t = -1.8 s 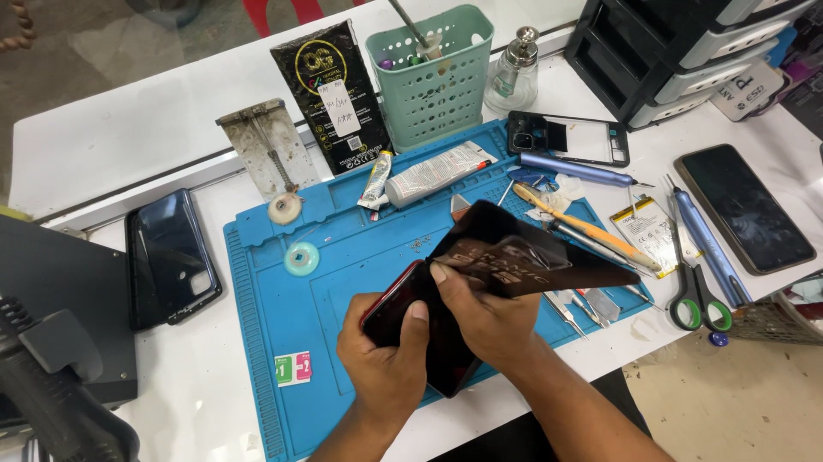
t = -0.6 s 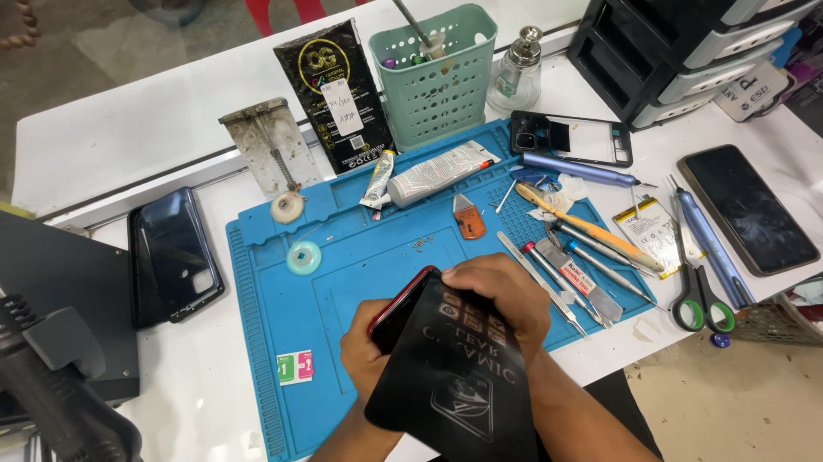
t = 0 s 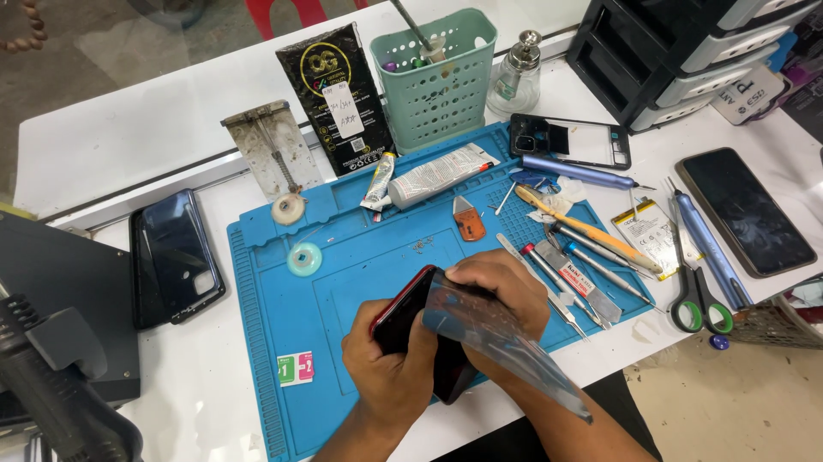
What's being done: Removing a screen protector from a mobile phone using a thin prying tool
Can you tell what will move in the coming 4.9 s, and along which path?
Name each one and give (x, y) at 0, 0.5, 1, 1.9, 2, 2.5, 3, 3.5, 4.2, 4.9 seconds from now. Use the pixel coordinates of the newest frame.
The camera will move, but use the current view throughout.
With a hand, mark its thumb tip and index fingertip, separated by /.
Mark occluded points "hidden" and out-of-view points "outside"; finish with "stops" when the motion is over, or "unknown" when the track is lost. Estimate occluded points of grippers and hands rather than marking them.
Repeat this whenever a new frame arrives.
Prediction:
red-edged smartphone: (423, 329) (431, 332) (433, 335) (402, 320) (402, 320) (421, 327) (427, 334) stops
thin dark printed plastic sheet: (499, 340) (524, 309) (552, 327) (484, 361) (489, 354) (505, 348) (506, 336) (518, 321) (515, 309) (535, 278)
right hand: (449, 292)/(451, 276) (452, 277)/(454, 274) (457, 289)/(462, 285) (468, 313)/(454, 284) (466, 309)/(455, 282) (457, 296)/(453, 283) (439, 291)/(448, 281) (442, 285)/(450, 278) (441, 276)/(446, 276) (446, 279)/(452, 276)

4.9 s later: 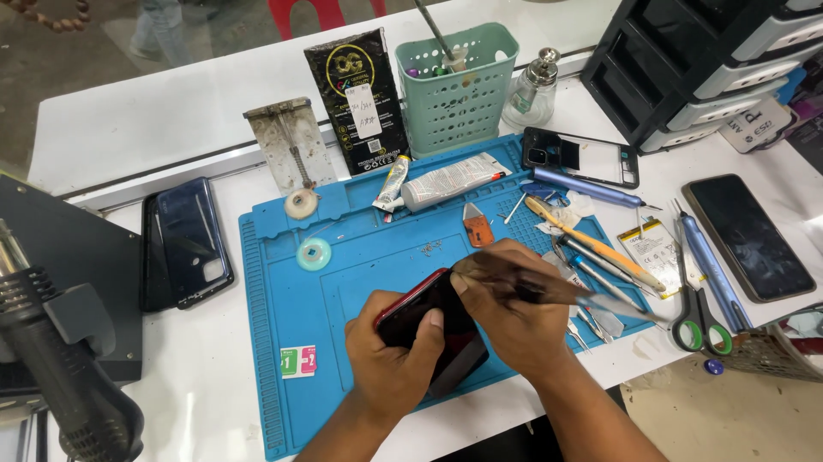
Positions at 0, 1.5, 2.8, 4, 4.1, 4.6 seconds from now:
red-edged smartphone: (437, 331) (433, 334) (451, 290) (466, 300) stops
thin dark printed plastic sheet: (547, 282) (587, 355) (578, 257) (585, 356) (585, 352) (591, 333)
left hand: (434, 314)/(421, 312) (460, 335)/(440, 321) (489, 301)/(430, 228) (504, 300)/(456, 249) (502, 300)/(456, 249) (493, 305)/(455, 250)
right hand: (459, 278)/(465, 275) (494, 325)/(505, 314) (506, 282)/(511, 280) (515, 305)/(519, 306) (514, 304)/(517, 307) (506, 308)/(519, 298)

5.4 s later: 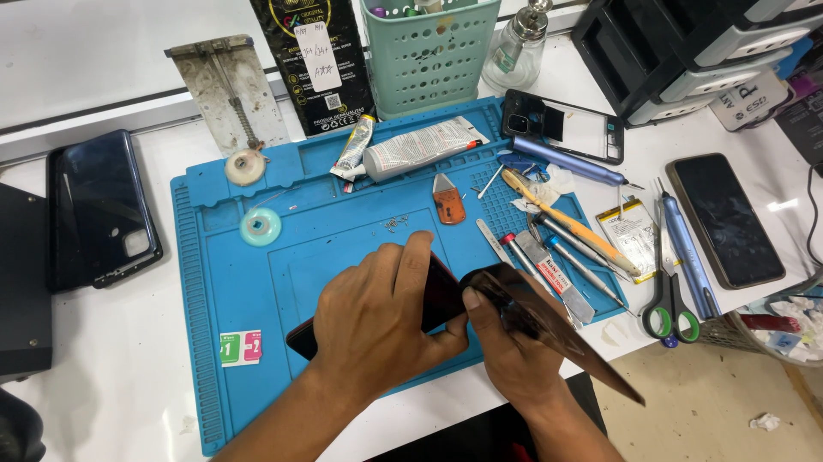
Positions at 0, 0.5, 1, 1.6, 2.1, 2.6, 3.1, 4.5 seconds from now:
red-edged smartphone: (435, 295) (435, 299) (437, 303) (437, 307) (436, 300) (422, 275) (411, 269) (414, 296)
thin dark printed plastic sheet: (550, 323) (549, 319) (545, 325) (536, 292) (517, 301) (478, 334) (438, 339) (479, 319)
left hand: (457, 305)/(425, 239) (455, 308)/(427, 241) (452, 310)/(430, 247) (451, 310)/(432, 252) (454, 305)/(425, 243) (454, 288)/(409, 232) (422, 282)/(398, 227) (441, 302)/(397, 227)
right hand: (472, 291)/(475, 291) (469, 289)/(475, 283) (465, 287)/(469, 291) (461, 284)/(469, 293) (467, 291)/(473, 299) (464, 321)/(467, 296) (443, 305)/(453, 292) (450, 293)/(447, 288)

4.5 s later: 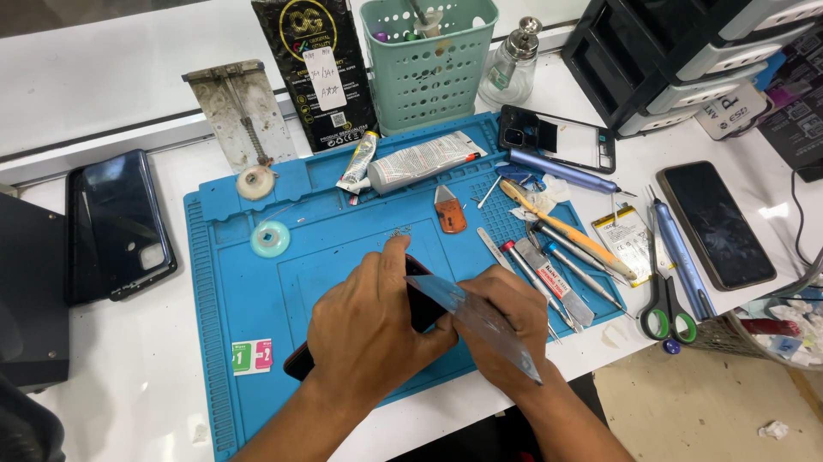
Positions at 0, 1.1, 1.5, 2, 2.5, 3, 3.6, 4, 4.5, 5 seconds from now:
red-edged smartphone: (419, 300) (425, 315) (428, 325) (306, 363) (310, 363) (308, 367) (309, 363) (310, 365) stops
thin dark printed plastic sheet: (482, 321) (480, 326) (476, 328) (434, 334) (423, 338) (447, 328) (454, 312) (446, 321) (436, 314) (438, 321)
left hand: (445, 306)/(402, 235) (467, 312)/(412, 248) (475, 316)/(414, 252) (437, 311)/(411, 243) (427, 309)/(414, 246) (445, 301)/(435, 311) (468, 316)/(421, 260) (462, 305)/(419, 260) (442, 303)/(432, 304) (440, 305)/(433, 308)
right hand: (454, 297)/(450, 292) (451, 298)/(446, 287) (450, 307)/(451, 290) (452, 298)/(452, 288) (456, 302)/(455, 292) (445, 316)/(442, 289) (452, 311)/(450, 290) (447, 320)/(458, 295) (445, 299)/(451, 297) (448, 297)/(448, 295)

